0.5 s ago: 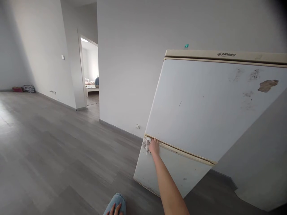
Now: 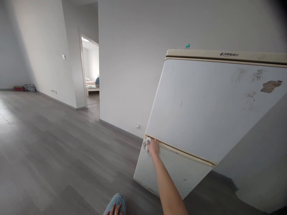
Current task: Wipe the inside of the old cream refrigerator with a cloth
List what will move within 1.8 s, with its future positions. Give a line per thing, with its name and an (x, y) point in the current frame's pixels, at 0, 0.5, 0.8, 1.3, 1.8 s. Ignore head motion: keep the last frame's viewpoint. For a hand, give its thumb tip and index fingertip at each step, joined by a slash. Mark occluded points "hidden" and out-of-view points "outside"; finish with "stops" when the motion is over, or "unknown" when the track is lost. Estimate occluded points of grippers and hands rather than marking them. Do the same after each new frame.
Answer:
white cleaning cloth: (148, 145) (147, 152) (148, 165) (151, 182) outside
lower refrigerator door: (170, 170) (170, 175) (170, 184) (170, 203) outside
right hand: (152, 143)/(151, 141) (150, 147)/(150, 145) (154, 161)/(151, 157) (161, 180)/(154, 173) outside/(170, 209)

